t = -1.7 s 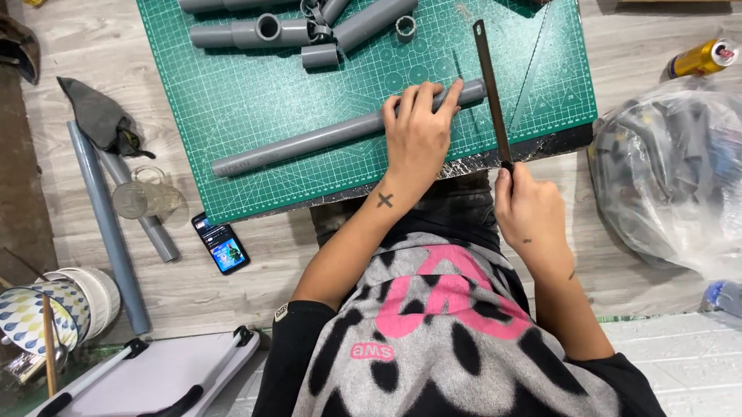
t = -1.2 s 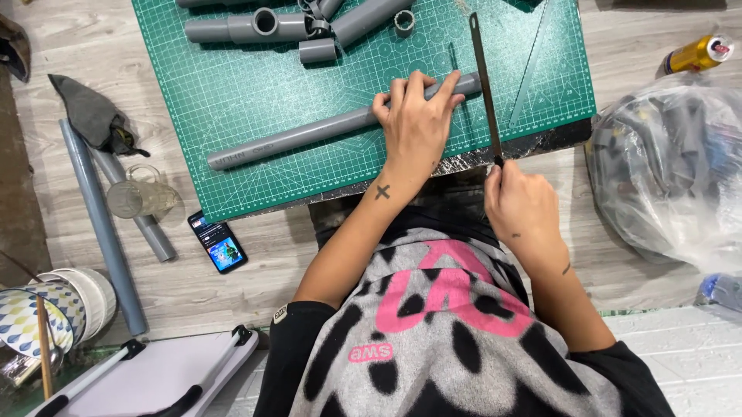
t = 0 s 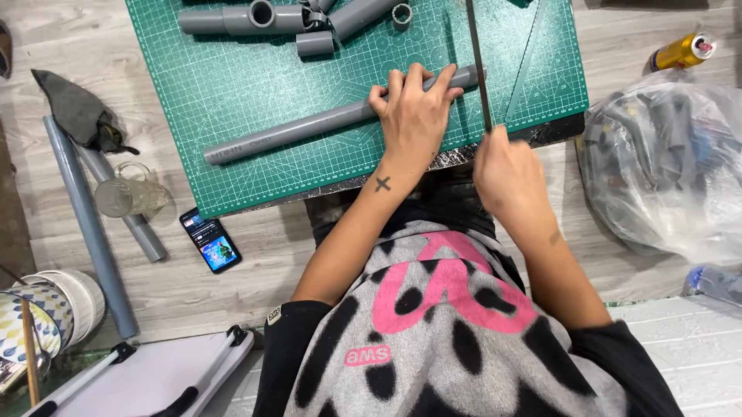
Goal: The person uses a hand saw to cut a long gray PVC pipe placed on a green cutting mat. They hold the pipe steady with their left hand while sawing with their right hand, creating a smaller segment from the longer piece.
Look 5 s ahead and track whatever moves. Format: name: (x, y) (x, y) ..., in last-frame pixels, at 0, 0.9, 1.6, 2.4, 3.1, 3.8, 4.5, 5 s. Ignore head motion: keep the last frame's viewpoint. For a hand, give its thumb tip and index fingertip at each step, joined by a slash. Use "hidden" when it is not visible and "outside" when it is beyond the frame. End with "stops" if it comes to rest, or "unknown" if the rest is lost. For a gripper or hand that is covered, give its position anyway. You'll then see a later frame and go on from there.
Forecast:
hand saw with dark blade: (480, 70) (487, 97) (479, 58) (476, 40) (479, 72) (485, 96) (494, 121) (491, 119)
right hand: (485, 139)/(496, 153) (490, 167)/(503, 181) (491, 137)/(493, 140) (481, 112)/(489, 130) (484, 141)/(495, 161) (491, 169)/(502, 187) (504, 189)/(518, 212) (500, 188)/(513, 209)

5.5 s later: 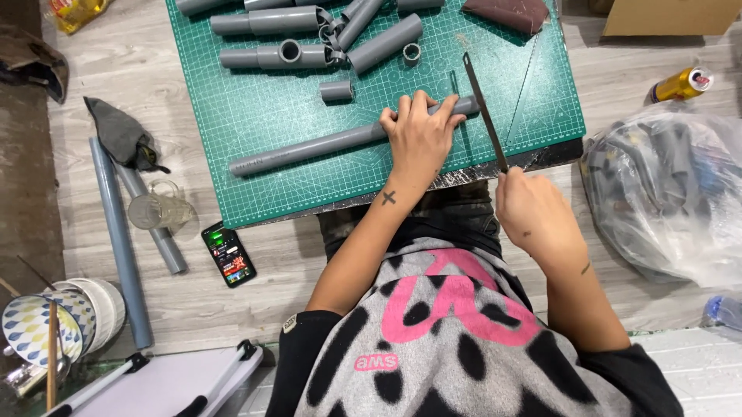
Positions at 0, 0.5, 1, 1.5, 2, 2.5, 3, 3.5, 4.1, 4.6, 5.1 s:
hand saw with dark blade: (487, 120) (478, 93) (483, 114) (482, 110) (486, 122) (476, 91) (491, 136) (486, 129) (485, 116) (481, 96) (493, 138)
right hand: (500, 180)/(514, 199) (488, 152)/(496, 172) (487, 175)/(500, 192) (493, 169)/(505, 191) (492, 184)/(507, 206) (482, 149)/(491, 169) (501, 195)/(517, 219) (493, 191)/(505, 212) (487, 177)/(501, 194) (486, 155)/(498, 176) (501, 195)/(517, 219)

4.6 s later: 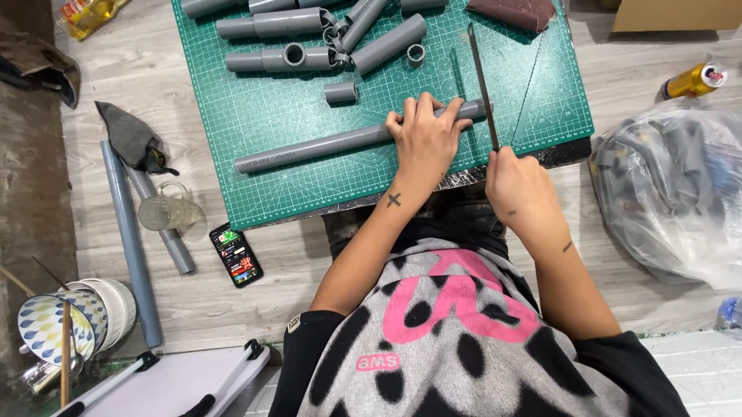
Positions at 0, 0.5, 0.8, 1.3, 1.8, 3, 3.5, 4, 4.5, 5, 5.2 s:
hand saw with dark blade: (485, 96) (498, 139) (490, 120) (493, 120) (489, 116) (494, 116) (492, 116) (495, 112) stops
left hand: (467, 119)/(456, 106) (467, 118)/(456, 105) (466, 121)/(455, 106) (204, 195)/(207, 186) (255, 254)/(213, 242) (151, 265)/(162, 254) (438, 142)/(455, 115) (178, 243)/(197, 220) (244, 227)/(221, 224) (193, 228)/(190, 224) (368, 152)/(379, 133)
right hand: (491, 156)/(503, 177) (506, 196)/(523, 220) (504, 177)/(513, 201) (504, 180)/(512, 199) (502, 176)/(518, 200) (509, 176)/(522, 199) stops

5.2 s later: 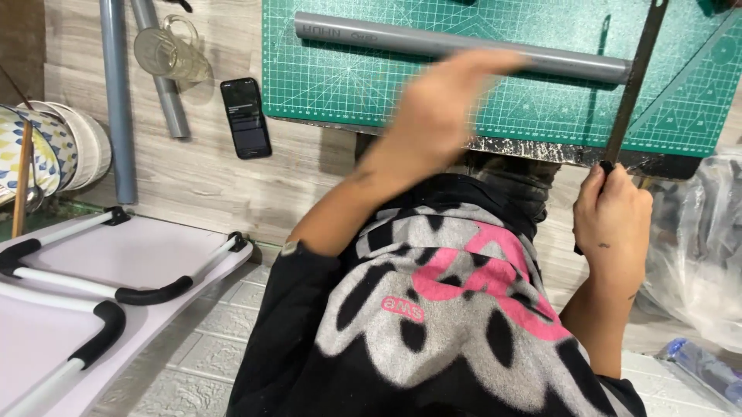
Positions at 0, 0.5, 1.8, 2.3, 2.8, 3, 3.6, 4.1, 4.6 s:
hand saw with dark blade: (633, 83) (629, 82) (618, 127) (622, 133) (633, 81) (622, 131) (622, 115) (635, 99) (657, 32)
long gray PVC pipe: (464, 49) (453, 53) (443, 55) (443, 58) (443, 56) (444, 53) (443, 53) (447, 56) (447, 59)
left hand: (489, 82)/(518, 61) (586, 80)/(603, 49) (573, 69)/(599, 48) (574, 70)/(603, 48) (590, 75)/(597, 52) (592, 75)/(600, 51) (591, 75)/(599, 51) (594, 80)/(602, 56) (594, 81)/(602, 57)
right hand: (600, 170)/(604, 198) (593, 169)/(595, 190) (587, 205)/(597, 225) (598, 213)/(609, 237) (606, 158)/(599, 186) (601, 202)/(594, 233) (596, 191)/(587, 217) (602, 176)/(590, 198) (625, 108)/(608, 139)

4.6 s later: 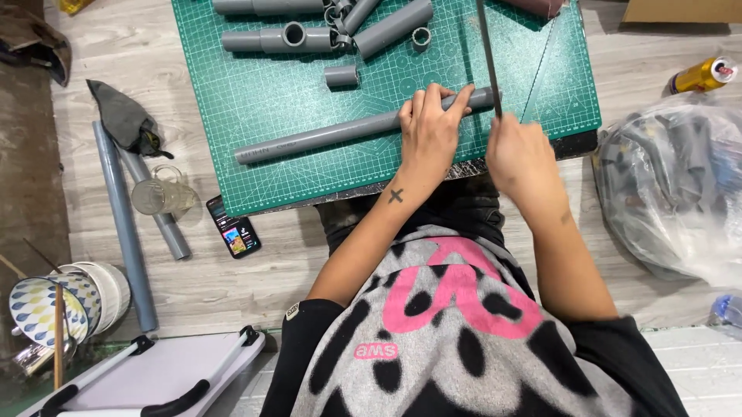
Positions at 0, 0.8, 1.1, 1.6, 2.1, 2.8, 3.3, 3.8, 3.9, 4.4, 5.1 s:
hand saw with dark blade: (490, 64) (497, 107) (498, 110) (493, 101) (484, 64) (500, 125) (481, 44) (498, 120) (491, 94) (488, 86) (481, 54)
right hand: (496, 120)/(503, 145) (502, 170)/(514, 189) (501, 167)/(515, 191) (498, 164)/(512, 186) (492, 122)/(505, 146) (508, 182)/(523, 210) (488, 101)/(499, 128) (506, 178)/(521, 203) (499, 155)/(511, 179) (493, 148)/(502, 172) (490, 113)/(501, 141)

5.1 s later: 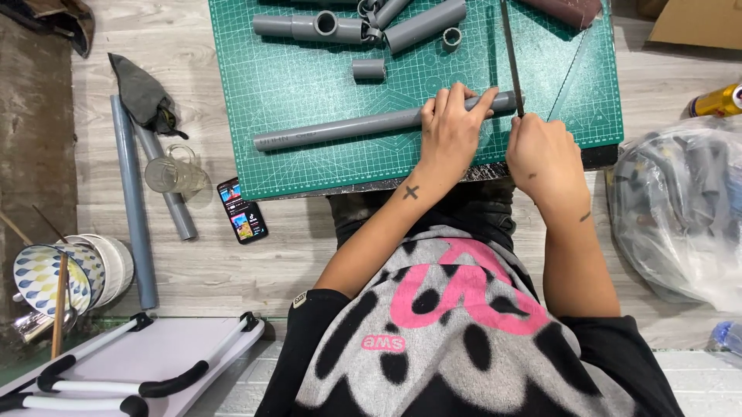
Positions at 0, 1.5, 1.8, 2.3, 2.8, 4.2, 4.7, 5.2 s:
hand saw with dark blade: (512, 60) (505, 93) (526, 90) (520, 112) (516, 86) (522, 119) (515, 52) (518, 96)
right hand: (517, 119)/(524, 148) (510, 141)/(522, 168) (528, 155)/(537, 177) (523, 173)/(533, 195) (517, 145)/(528, 170) (521, 182)/(531, 206) (515, 112)/(520, 140) (520, 156)/(528, 184)

